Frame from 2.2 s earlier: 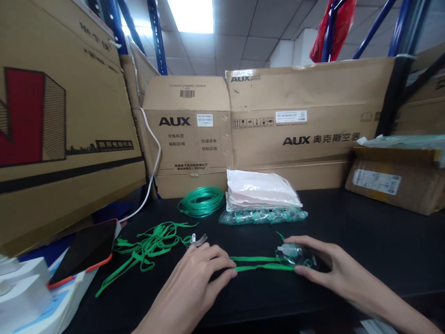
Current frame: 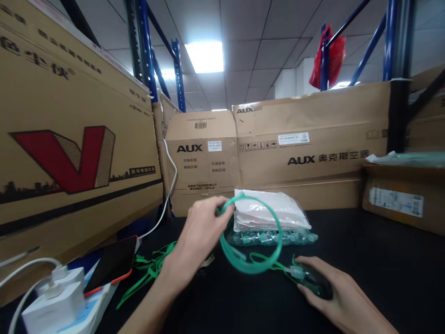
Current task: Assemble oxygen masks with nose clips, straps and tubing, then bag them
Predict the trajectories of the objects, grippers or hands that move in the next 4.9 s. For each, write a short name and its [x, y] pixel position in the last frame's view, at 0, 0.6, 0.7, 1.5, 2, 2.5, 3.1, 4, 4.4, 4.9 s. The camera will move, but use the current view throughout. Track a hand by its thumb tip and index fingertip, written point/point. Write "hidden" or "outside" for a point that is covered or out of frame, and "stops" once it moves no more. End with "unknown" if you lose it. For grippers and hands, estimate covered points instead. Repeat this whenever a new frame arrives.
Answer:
clear oxygen mask with green strap: [311, 279] [337, 248] [325, 261] [294, 303] [295, 302] [296, 309] [291, 308] [285, 305] [283, 301] [281, 309]
coil of green tubing: [251, 233] [252, 285] [253, 287] [274, 303] [276, 305] [272, 301] [269, 304] [269, 310] [266, 305] [265, 294]
left hand: [230, 205]/[231, 210] [245, 333]/[252, 308] [244, 327]/[253, 312] [258, 315]/[265, 325] [261, 327]/[270, 324] [259, 313]/[262, 314] [258, 308]/[266, 307] [246, 299]/[260, 299] [242, 292]/[253, 293] [233, 307]/[247, 312]
right hand: [303, 281]/[293, 264] [329, 261]/[321, 232] [317, 268]/[309, 241] [287, 313]/[277, 280] [286, 313]/[278, 289] [284, 328]/[277, 295] [281, 331]/[277, 294] [275, 318]/[267, 290] [272, 313]/[263, 283] [274, 324]/[262, 288]

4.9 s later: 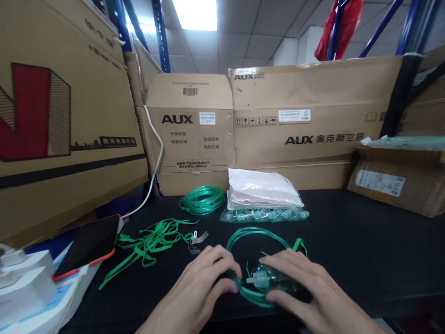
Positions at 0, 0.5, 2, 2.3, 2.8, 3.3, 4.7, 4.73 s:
clear oxygen mask with green strap: [275, 280] [280, 271] [281, 276] [281, 275] [281, 276] [282, 268] [287, 265] [287, 266]
left hand: [227, 281]/[242, 285] [238, 280]/[254, 287] [241, 267]/[252, 271] [241, 269]/[255, 273] [241, 271]/[254, 280] [246, 268]/[254, 272] [249, 270]/[259, 273] [250, 270]/[259, 273]
right hand: [268, 294]/[257, 262] [269, 284]/[263, 259] [273, 290]/[266, 263] [271, 290]/[265, 264] [270, 290]/[264, 266] [277, 280]/[267, 252] [293, 282]/[270, 252] [293, 282]/[270, 253]

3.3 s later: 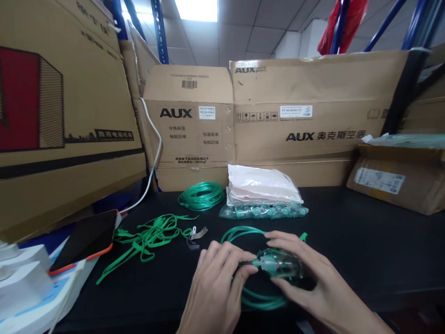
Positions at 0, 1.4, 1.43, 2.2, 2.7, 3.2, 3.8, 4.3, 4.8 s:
right hand: [276, 275]/[267, 247] [292, 277]/[270, 248] [291, 277]/[269, 249] [286, 269]/[274, 242] [288, 272]/[270, 247] [276, 277]/[267, 249] [279, 282]/[271, 248] stops

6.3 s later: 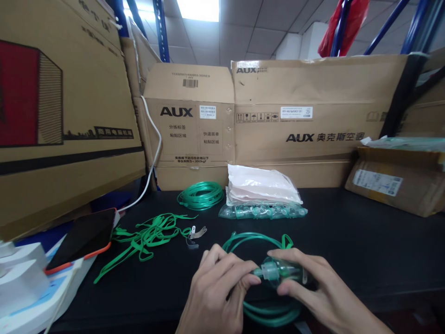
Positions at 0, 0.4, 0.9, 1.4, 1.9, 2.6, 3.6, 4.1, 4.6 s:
clear oxygen mask with green strap: [282, 271] [282, 269] [281, 275] [281, 274] [281, 269] [282, 274] [275, 268] [290, 286] [300, 279]
coil of green tubing: [261, 278] [261, 278] [262, 277] [262, 276] [261, 276] [258, 276] [259, 277] [264, 273] [275, 271]
left hand: [244, 271]/[258, 272] [250, 272]/[260, 270] [252, 273]/[254, 286] [250, 274]/[252, 285] [248, 273]/[255, 274] [242, 273]/[254, 277] [245, 276]/[256, 275] [263, 313]/[267, 291] [270, 266]/[282, 264]
right hand: [275, 286]/[267, 257] [276, 281]/[270, 253] [276, 290]/[268, 258] [273, 291]/[266, 258] [274, 283]/[268, 256] [273, 288]/[267, 258] [274, 280]/[263, 254] [325, 306]/[314, 295] [313, 303]/[296, 275]

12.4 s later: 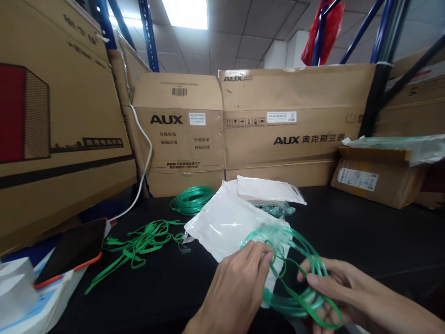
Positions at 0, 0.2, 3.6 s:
coil of green tubing: [286, 271] [285, 259] hidden
white packaging pouch: [236, 229] [237, 229] [300, 199]
left hand: [266, 255]/[274, 262] [268, 256]/[276, 263] [296, 284]/[290, 276]
right hand: [305, 270]/[297, 282] [304, 258]/[296, 269] [299, 199]/[297, 200]

